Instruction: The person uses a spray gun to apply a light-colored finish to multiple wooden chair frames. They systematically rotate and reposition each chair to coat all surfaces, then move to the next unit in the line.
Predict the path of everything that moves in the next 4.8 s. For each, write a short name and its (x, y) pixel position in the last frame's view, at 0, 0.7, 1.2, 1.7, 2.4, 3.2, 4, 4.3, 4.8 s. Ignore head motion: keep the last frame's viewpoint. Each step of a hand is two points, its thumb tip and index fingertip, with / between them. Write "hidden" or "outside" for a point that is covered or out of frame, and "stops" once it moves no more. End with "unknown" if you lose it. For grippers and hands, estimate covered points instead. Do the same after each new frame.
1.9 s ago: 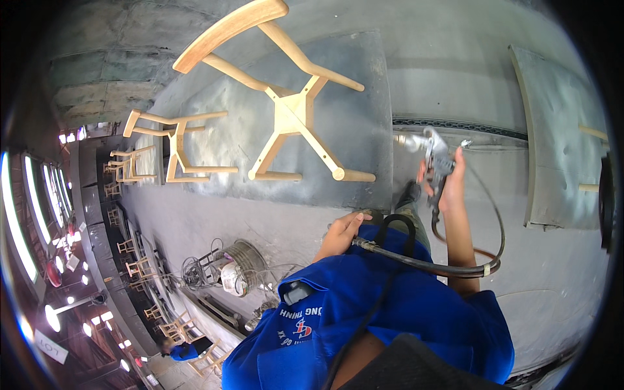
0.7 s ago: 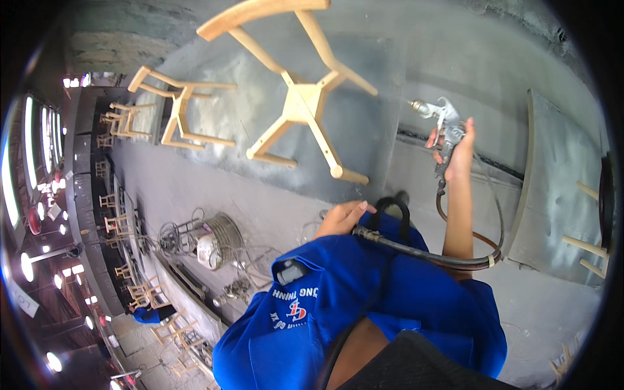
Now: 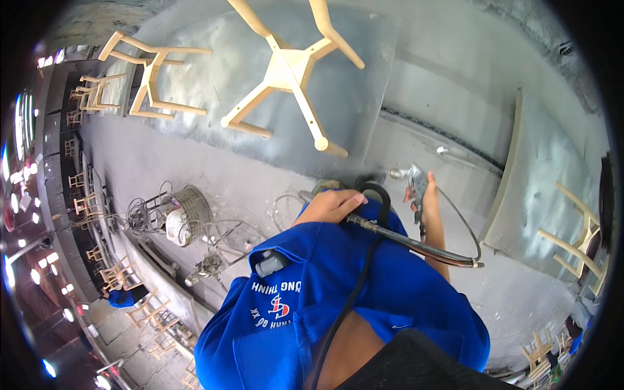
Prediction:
metal spray gun with hose: (416, 185) (411, 50) (285, 34) hidden (411, 303) (411, 348) (482, 343) (493, 337) (509, 347)
left hand: (359, 197)/(360, 201) (284, 174)/(299, 178) (232, 156)/(253, 162) (230, 151)/(256, 161) (378, 254)/(374, 255) (424, 320)/(420, 316) (491, 320)/(489, 316) (499, 315)/(497, 312) (525, 312)/(522, 310)
right hand: (432, 173)/(412, 182) (452, 57)/(398, 44) (279, 4)/(290, 35) unknown

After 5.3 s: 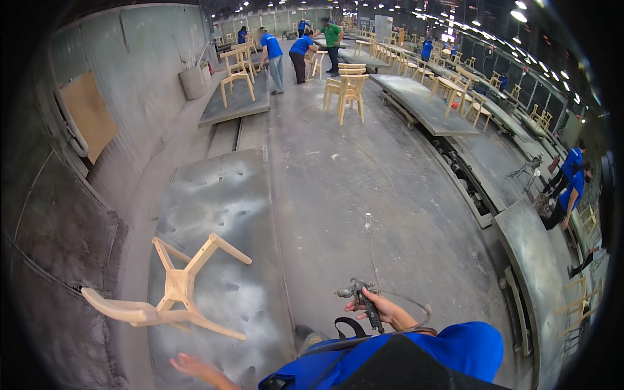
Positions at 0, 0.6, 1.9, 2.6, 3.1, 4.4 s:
metal spray gun with hose: (362, 295) (299, 229) hidden hidden hidden hidden
light wooden chair frame: (178, 285) (175, 288) (167, 278) (166, 281) (167, 282) (166, 286)
left hand: (186, 353)/(173, 358) (134, 324)/(139, 328) (132, 295)/(136, 298) (113, 309)/(115, 315) (108, 309)/(110, 315) (101, 300)/(100, 318)
right hand: (364, 289)/(350, 298) (305, 211)/(295, 234) (197, 191)/(205, 203) (197, 201)/(203, 204) (182, 219)/(186, 216) (170, 239)/(163, 239)

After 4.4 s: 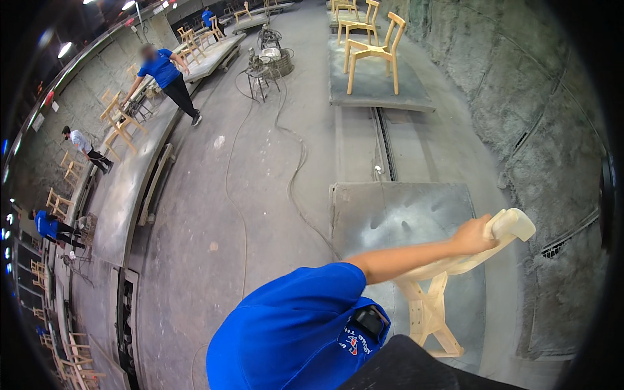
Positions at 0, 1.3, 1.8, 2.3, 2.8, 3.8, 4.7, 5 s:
metal spray gun with hose: hidden hidden outside outside outside outside (329, 345) (397, 348)
light wooden chair frame: (427, 307) (445, 304) (446, 316) (441, 312) (442, 304) (452, 298) hidden hidden
left hand: (494, 244)/(493, 222) (470, 227)/(475, 224) (509, 218)/(511, 206) (526, 209)/(529, 198) (527, 201)/(529, 191) (530, 209)/(532, 194) unknown
right hand: (421, 364)/(433, 363) (398, 367)/(401, 369) outside outside outside outside (314, 348)/(337, 351) (352, 355)/(405, 355)

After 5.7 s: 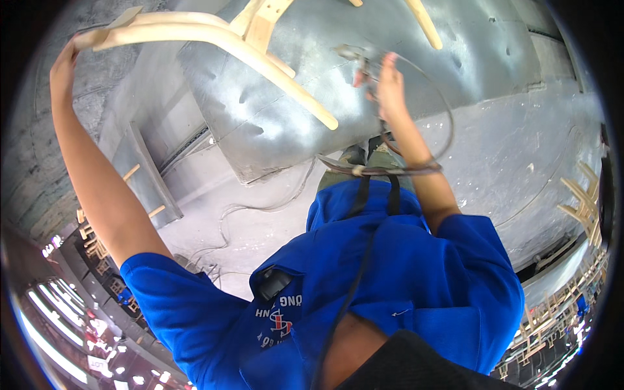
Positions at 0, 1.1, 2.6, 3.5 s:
metal spray gun with hose: (369, 66) (309, 3) (563, 160) (490, 141)
light wooden chair frame: (253, 27) (268, 27) outside (401, 18)
left hand: (70, 42)/(76, 34) (73, 66)/(79, 50) (442, 25)/outside (258, 45)/(248, 23)
right hand: (393, 55)/(362, 69) outside (583, 189)/(550, 150) (511, 145)/(481, 136)

